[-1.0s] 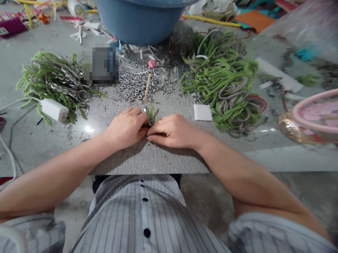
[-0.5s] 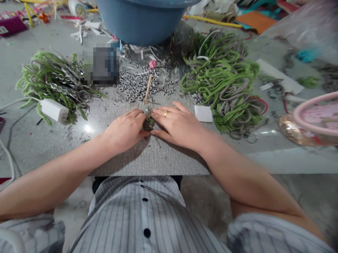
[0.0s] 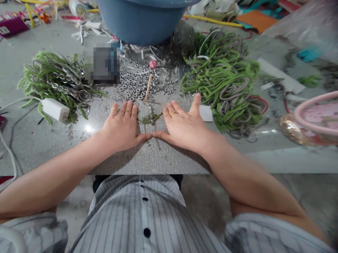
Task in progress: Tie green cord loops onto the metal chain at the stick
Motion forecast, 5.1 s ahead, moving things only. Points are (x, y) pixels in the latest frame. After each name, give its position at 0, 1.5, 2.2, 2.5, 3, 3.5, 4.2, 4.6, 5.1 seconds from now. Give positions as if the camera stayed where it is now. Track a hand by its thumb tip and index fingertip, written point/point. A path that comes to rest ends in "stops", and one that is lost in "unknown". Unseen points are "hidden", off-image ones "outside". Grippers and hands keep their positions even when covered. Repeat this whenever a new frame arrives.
left hand: (149, 133)/(136, 106) (139, 120)/(140, 122) (136, 126)/(141, 124) (140, 126)/(141, 123) (142, 128)/(141, 125) (145, 128)/(139, 127) (137, 132)/(135, 136) (137, 124)/(140, 123) (134, 124)/(141, 123)
right hand: (149, 130)/(158, 108) (154, 120)/(151, 122) (158, 122)/(148, 119) (155, 124)/(151, 123) (155, 126)/(152, 125) (153, 125)/(152, 123) (154, 133)/(159, 137) (155, 124)/(150, 123) (157, 124)/(151, 124)

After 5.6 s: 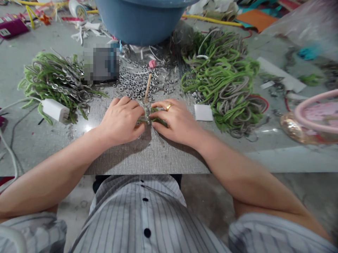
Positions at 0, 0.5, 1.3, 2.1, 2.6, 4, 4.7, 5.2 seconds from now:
metal chain with green cord loops: (147, 117) (149, 117) (148, 118) (148, 120) (148, 118) (145, 106) (71, 70) hidden
left hand: (141, 123)/(141, 118) (141, 122)/(141, 124) (141, 124)/(138, 123) (139, 129)/(138, 132) (138, 122)/(139, 122) (140, 92)/(136, 109) (53, 45)/(57, 50) (102, 72)/(82, 42)
right hand: (153, 122)/(149, 120) (151, 122)/(152, 125) (152, 122)/(151, 124) (156, 131)/(159, 134) (153, 122)/(149, 122) (145, 126)/(140, 97) (168, 98)/(163, 88) (191, 88)/(196, 78)

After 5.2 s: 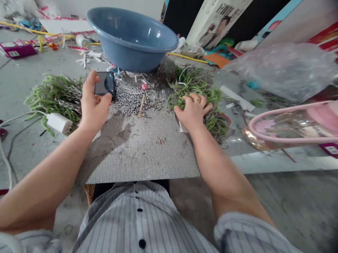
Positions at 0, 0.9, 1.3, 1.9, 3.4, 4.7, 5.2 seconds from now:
green cord: hidden hidden hidden hidden (133, 112) (122, 122) (121, 119)
left hand: (108, 93)/(94, 72) (122, 111)/(125, 98) (128, 115)/(132, 105) (136, 130)/(146, 117) (119, 101)/(119, 109) (109, 97)/(109, 107) (108, 99)/(108, 101)
right hand: (177, 107)/(181, 100) (158, 115)/(154, 112) (151, 124)/(145, 119) (149, 131)/(138, 132) (157, 117)/(151, 114) (182, 103)/(178, 98) (169, 111)/(170, 114)

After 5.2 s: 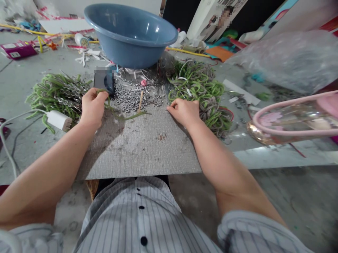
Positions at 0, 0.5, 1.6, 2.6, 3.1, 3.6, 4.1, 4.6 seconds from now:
thin pale string: hidden hidden (155, 121) (152, 120) (153, 121) (150, 125) (150, 115) (151, 123)
right hand: (168, 107)/(170, 109) (170, 105)/(173, 107) (157, 114)/(157, 116) (144, 123)/(143, 121) (152, 116)/(152, 118) (151, 122)/(152, 122) (161, 113)/(160, 114) (148, 125)/(142, 125)

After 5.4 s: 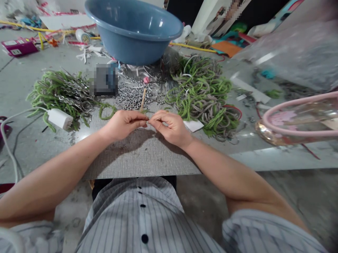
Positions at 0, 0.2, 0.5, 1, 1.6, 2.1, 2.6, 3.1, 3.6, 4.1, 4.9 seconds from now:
thin pale string: (149, 122) (155, 124) (154, 123) (155, 118) (146, 115) (148, 119) (151, 124) (157, 122) (151, 115) (148, 109) (147, 114)
left hand: (146, 124)/(149, 124) (148, 131)/(151, 132) (148, 134)/(148, 136) (145, 127)/(147, 128) (143, 110)/(145, 102) (145, 121)/(150, 116) unknown
right hand: (150, 122)/(150, 129) (152, 119)/(154, 125) (151, 121)/(154, 122) (169, 107)/(169, 109) (150, 125)/(143, 124) (149, 125)/(145, 128) (148, 122)/(151, 124) (161, 109)/(163, 111) (165, 104)/(168, 109) (163, 104)/(166, 109) (149, 128)/(147, 127)

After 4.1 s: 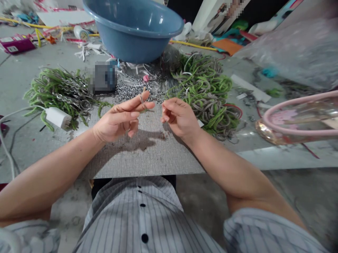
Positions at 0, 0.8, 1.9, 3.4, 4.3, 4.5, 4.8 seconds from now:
thin pale string: (147, 108) (146, 113) (152, 123) (153, 122) (145, 125) (145, 125) hidden
left hand: (138, 109)/(149, 95) (136, 120)/(147, 102) (144, 127)/(150, 127) (149, 126)/(152, 130) (142, 125)/(141, 128) (141, 126)/(138, 127) (141, 126)/(138, 128)
right hand: (162, 102)/(166, 108) (148, 127)/(146, 126) (157, 120)/(147, 119) (152, 115)/(149, 119) (147, 126)/(147, 129) stops

